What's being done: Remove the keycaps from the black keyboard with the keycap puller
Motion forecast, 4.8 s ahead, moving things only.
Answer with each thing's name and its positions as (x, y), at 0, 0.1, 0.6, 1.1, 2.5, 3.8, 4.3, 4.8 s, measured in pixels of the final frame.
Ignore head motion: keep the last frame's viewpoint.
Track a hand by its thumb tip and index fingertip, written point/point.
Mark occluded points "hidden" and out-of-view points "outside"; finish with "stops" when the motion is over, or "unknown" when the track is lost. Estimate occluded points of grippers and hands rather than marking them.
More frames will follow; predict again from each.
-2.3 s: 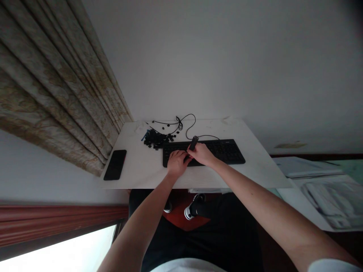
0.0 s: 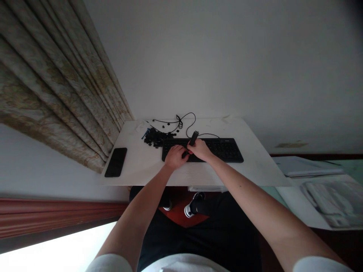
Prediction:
black keycap puller: (193, 140) (192, 140) (190, 142) (190, 118) (218, 150) (199, 139) (196, 142) (198, 142)
left hand: (188, 156)/(188, 153) (188, 156)/(187, 153) (189, 155)/(187, 153) (188, 154)/(187, 151) (161, 139)/(161, 132) (189, 154)/(191, 148) (186, 155)/(190, 151) (188, 155)/(190, 154)
right hand: (188, 147)/(187, 148) (188, 147)/(186, 148) (187, 148)/(186, 150) (185, 129)/(185, 130) (210, 147)/(210, 149) (192, 145)/(195, 149) (191, 147)/(194, 151) (191, 148)/(191, 150)

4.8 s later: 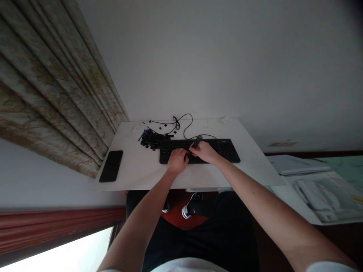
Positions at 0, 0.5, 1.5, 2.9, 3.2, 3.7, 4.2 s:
black keycap puller: (196, 144) (196, 143) (197, 122) (225, 152) stops
left hand: (186, 157)/(188, 156) (188, 157)/(188, 155) (190, 157)/(189, 153) (176, 155)/(180, 155) (157, 134)/(161, 134) (159, 138)/(163, 134) (192, 159)/(196, 154)
right hand: (189, 150)/(189, 151) (189, 149)/(189, 151) (189, 131)/(190, 133) (217, 148)/(216, 150) stops

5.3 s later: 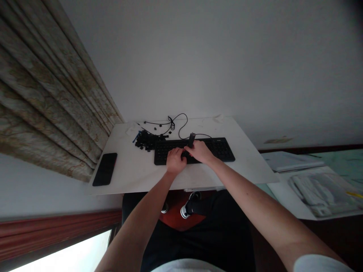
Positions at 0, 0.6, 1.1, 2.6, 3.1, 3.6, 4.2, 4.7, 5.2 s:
black keycap puller: (191, 141) (189, 143) (193, 144) (190, 141) (190, 138) (189, 140) (190, 141) (192, 143) (192, 122)
right hand: (185, 147)/(188, 151) (185, 149)/(187, 151) (187, 150)/(186, 152) (186, 148)/(187, 151) (186, 146)/(188, 150) (185, 147)/(187, 151) (185, 149)/(185, 151) (186, 149)/(185, 152) (186, 134)/(187, 137)

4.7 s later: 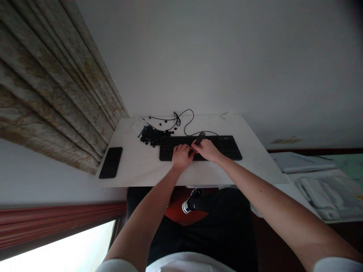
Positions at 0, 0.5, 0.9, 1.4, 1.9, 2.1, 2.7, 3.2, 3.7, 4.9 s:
black keycap puller: (199, 140) (201, 118) (205, 134) (200, 137) (199, 141) (203, 141) (200, 141) (201, 140) (217, 137) (222, 150)
left hand: (193, 153)/(192, 151) (194, 153)/(193, 151) (193, 152)/(191, 149) (188, 153)/(187, 141) (192, 153)/(191, 152) (192, 153)/(192, 152) (193, 153)/(192, 151) (194, 153)/(192, 151) (191, 150)/(190, 146) (157, 131)/(157, 124)
right hand: (193, 146)/(191, 148) (193, 130)/(194, 134) (195, 140)/(197, 144) (192, 143)/(192, 146) (192, 147)/(191, 148) (193, 146)/(192, 147) (193, 146)/(192, 148) (193, 141)/(191, 144) (205, 137)/(204, 139) (214, 146)/(213, 147)

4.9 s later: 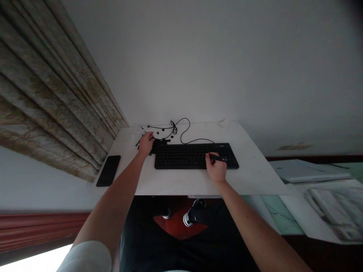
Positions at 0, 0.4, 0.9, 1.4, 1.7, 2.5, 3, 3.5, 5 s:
black keycap puller: (217, 158) (217, 157) (218, 157) (216, 151) (201, 145) (194, 146) (195, 146) (196, 149) (221, 157)
left hand: (153, 140)/(154, 133) (157, 140)/(160, 135) (181, 159)/(186, 154) (189, 162)/(191, 156) (189, 161)/(191, 156) (188, 160)/(189, 158) stops
right hand: (207, 155)/(208, 156) (208, 155)/(208, 156) (208, 154)/(209, 156) (203, 151)/(203, 153) (193, 151)/(196, 157) (189, 153)/(192, 157) (190, 154)/(190, 156) (189, 155)/(189, 157) (210, 152)/(210, 152)

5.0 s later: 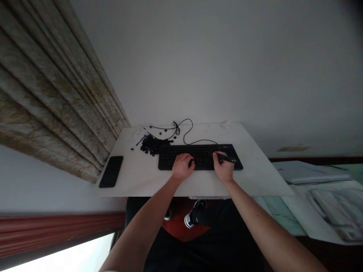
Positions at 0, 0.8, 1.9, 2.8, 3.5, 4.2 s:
black keycap puller: (225, 158) (224, 157) (204, 146) (205, 150) (219, 148) (220, 157)
left hand: (193, 162)/(194, 160) (196, 164)/(198, 158) (196, 162)/(196, 160) (199, 163)/(198, 160) (196, 162)/(198, 160) (172, 154)/(175, 154)
right hand: (215, 153)/(214, 153) (215, 153)/(215, 154) (198, 153)/(200, 157) (198, 157)/(198, 159) (208, 149)/(208, 151) (212, 156)/(212, 154)

